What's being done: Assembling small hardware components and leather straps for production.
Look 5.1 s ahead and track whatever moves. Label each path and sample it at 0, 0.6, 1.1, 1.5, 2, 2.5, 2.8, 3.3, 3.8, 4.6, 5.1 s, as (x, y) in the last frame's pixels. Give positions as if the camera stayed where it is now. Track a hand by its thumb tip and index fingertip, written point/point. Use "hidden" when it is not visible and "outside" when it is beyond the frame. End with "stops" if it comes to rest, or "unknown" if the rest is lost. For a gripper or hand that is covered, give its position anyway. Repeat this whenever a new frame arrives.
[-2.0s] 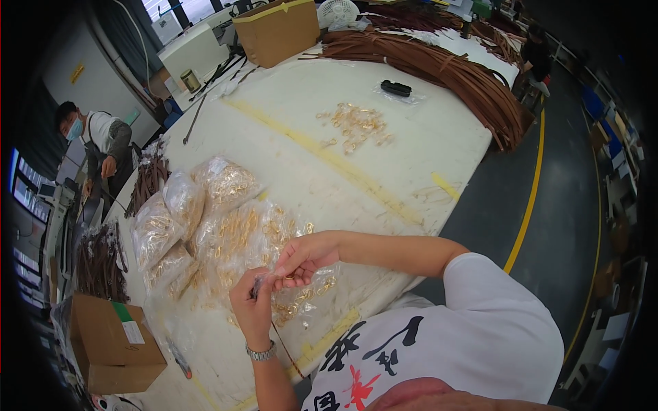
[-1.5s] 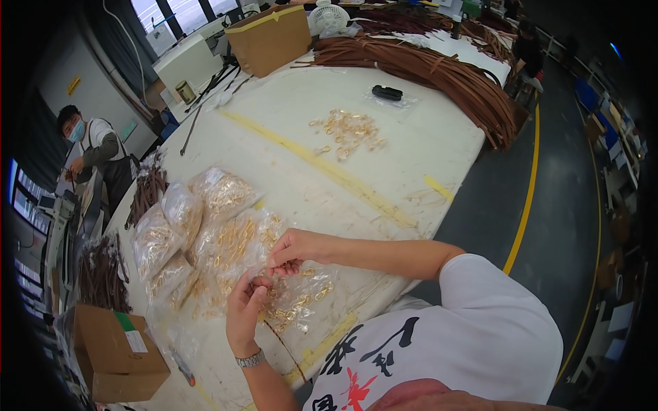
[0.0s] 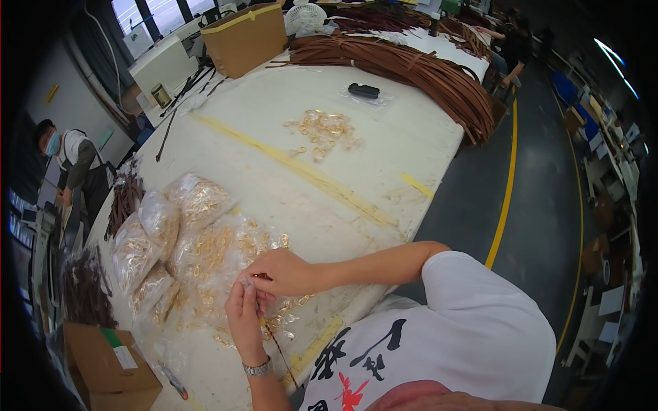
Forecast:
thin red-wrapped needle tool: (270, 333) (270, 339) (258, 333) (260, 331) (251, 325) (249, 325) (253, 325) (266, 332) (278, 345) (274, 340) (247, 291)
gold swivel clasp: (250, 281) (244, 279) (279, 224) (308, 184) (291, 195) (283, 196) (287, 193) (296, 189) (304, 184) stops
gold swivel clasp: hidden hidden hidden hidden hidden hidden hidden (275, 249) (268, 263) (263, 261) (264, 271)
left hand: (251, 284)/(260, 276) (243, 282)/(245, 270) (237, 279)/(247, 276) (242, 281)/(253, 278) (230, 278)/(240, 274) (221, 278)/(231, 273) (228, 278)/(238, 273) (246, 272)/(247, 265) (261, 274)/(262, 275) (259, 275)/(260, 278) (252, 275)/(257, 279)
right hand: (254, 279)/(255, 284) (251, 280)/(257, 284) (296, 208)/(288, 192) (297, 240)/(283, 226) (306, 198)/(289, 184) (289, 206)/(278, 193) (302, 195)/(299, 190) (274, 245)/(274, 245) (274, 273)/(273, 271) (267, 268)/(264, 263) (265, 262)/(266, 262)

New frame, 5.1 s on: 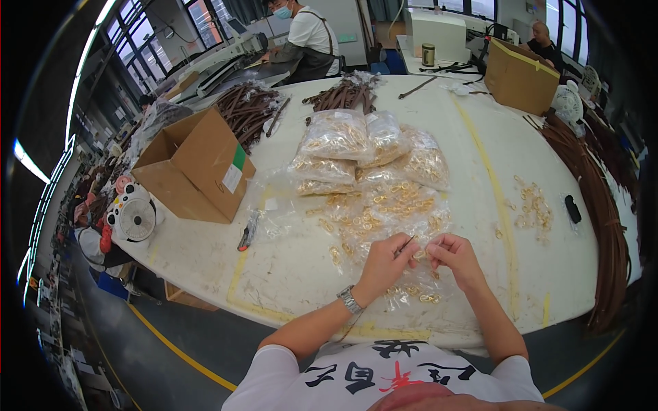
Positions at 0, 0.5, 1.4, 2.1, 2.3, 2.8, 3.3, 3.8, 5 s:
thin red-wrapped needle tool: (399, 251) (402, 249) (377, 295) (385, 285) (382, 278) (383, 283) (379, 278) (383, 286) (379, 281)
gold swivel clasp: (424, 253) (426, 251) (409, 252) (419, 245) (412, 243) (420, 252) (427, 247) (426, 246) (413, 246)
left hand: (417, 246)/(414, 252) (418, 247)/(413, 247) (415, 259)/(418, 260) (412, 247)/(414, 252) (403, 235)/(406, 238) (413, 245)/(413, 253) (404, 233)/(409, 240) (420, 249)/(421, 252) (410, 247)/(413, 248)
right hand: (431, 248)/(430, 249) (432, 248)/(433, 248) (413, 249)/(416, 249) (429, 234)/(429, 240) (429, 237)/(429, 245) (426, 259)/(426, 263) (432, 251)/(428, 255) (433, 241)/(429, 245) (431, 227)/(421, 230)

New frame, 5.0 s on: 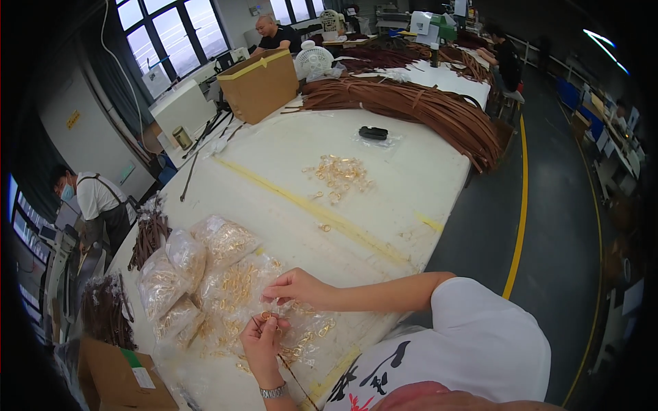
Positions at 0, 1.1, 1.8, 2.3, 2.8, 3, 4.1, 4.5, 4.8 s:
gold swivel clasp: (271, 313) (268, 309) (268, 313) (270, 314) (281, 325) (269, 324) (278, 320) (278, 325) (278, 326)
left hand: (270, 317)/(274, 314) (261, 318)/(262, 313) (265, 318)/(259, 311) (258, 317)/(259, 309) (268, 322)/(269, 325) (260, 320)/(262, 326) (267, 319)/(268, 322) (274, 325)/(272, 322) (275, 330)/(274, 329)
right hand: (265, 290)/(264, 298) (272, 283)/(270, 294) (272, 303)/(264, 307) (268, 306)/(256, 296) (277, 322)/(267, 316) (276, 324)/(270, 318) (274, 315)/(281, 328) (279, 318)/(282, 330) (280, 323)/(284, 333)

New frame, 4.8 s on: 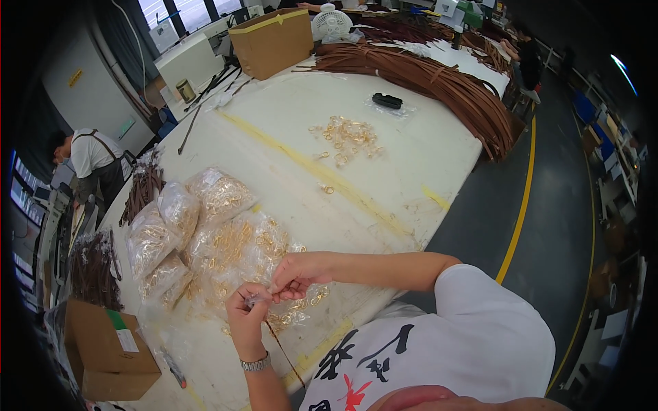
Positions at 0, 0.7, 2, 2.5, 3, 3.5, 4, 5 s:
thin red-wrapped needle tool: (271, 329) (267, 327) (258, 331) (260, 335) (265, 336) (263, 334) (266, 336) (276, 328)
gold swivel clasp: (271, 291) (280, 272) (310, 194) stops
gold swivel clasp: hidden hidden hidden (247, 227) (266, 285) (259, 274) stops
left hand: (267, 294)/(268, 294) (258, 286)/(263, 266) (235, 277)/(245, 273) (238, 278)/(246, 274) (256, 281)/(261, 285) (242, 281)/(248, 281) (244, 276)/(246, 272) (258, 279)/(267, 280)
right hand: (274, 288)/(277, 299) (276, 274)/(280, 283) (273, 235)/(279, 227) (249, 232)/(251, 227) (268, 287)/(273, 287) (266, 279)/(264, 275) (266, 272)/(265, 268) (253, 260)/(257, 266)

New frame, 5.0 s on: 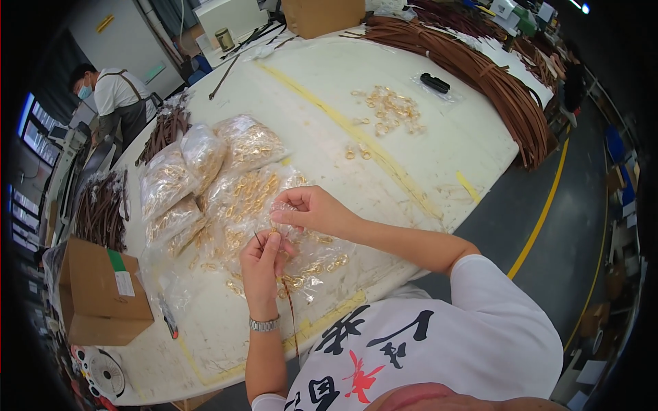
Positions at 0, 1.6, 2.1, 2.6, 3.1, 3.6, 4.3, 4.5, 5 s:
thin red-wrapped needle tool: (286, 288) (285, 289) (285, 290) (277, 286) (277, 286) (287, 290) (280, 285) (272, 288) (285, 299)
gold swivel clasp: (279, 224) (272, 239) (271, 238) (286, 249) (283, 245) (271, 241) (279, 244) (275, 241) (278, 237)
left hand: (277, 233)/(287, 236) (277, 233)/(287, 236) (285, 232)/(294, 238) (278, 232)/(280, 229) (276, 230)/(276, 232) (276, 229)/(280, 235) (279, 236)/(280, 235) (271, 237)/(274, 232) (285, 237)/(290, 217)
right hand: (277, 212)/(279, 219) (285, 215)/(276, 223) (286, 214)/(279, 224) (285, 227)/(289, 242) (284, 225)/(287, 228) (286, 234)/(286, 227) (291, 231)/(289, 246) (289, 231)/(289, 244) (291, 225)/(286, 226)

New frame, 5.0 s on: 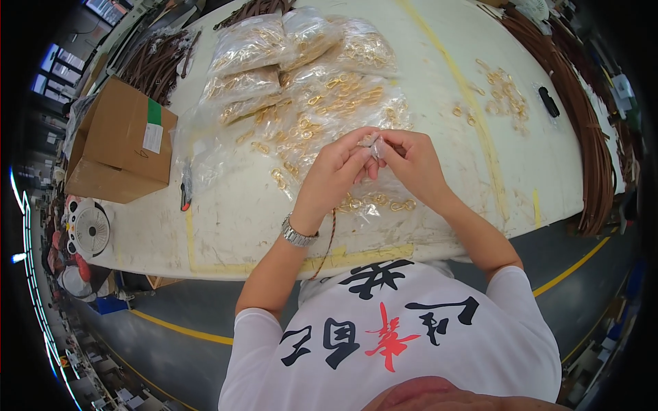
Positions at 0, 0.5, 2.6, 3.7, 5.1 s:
thin red-wrapped needle tool: (334, 216) (321, 258) (313, 242) (331, 218) (336, 206)
gold swivel clasp: (373, 147) (371, 145) (448, 93) stops
gold swivel clasp: hidden hidden (372, 155) (387, 127) (367, 140)
left hand: (370, 152)/(382, 135) (361, 146)/(369, 132) (363, 148)/(349, 162) (372, 136)/(375, 130) (368, 144)/(374, 143)
right hand: (379, 144)/(371, 142) (375, 146)/(368, 148) (369, 160)/(369, 171) (391, 110)/(369, 116) (398, 111)/(380, 122)

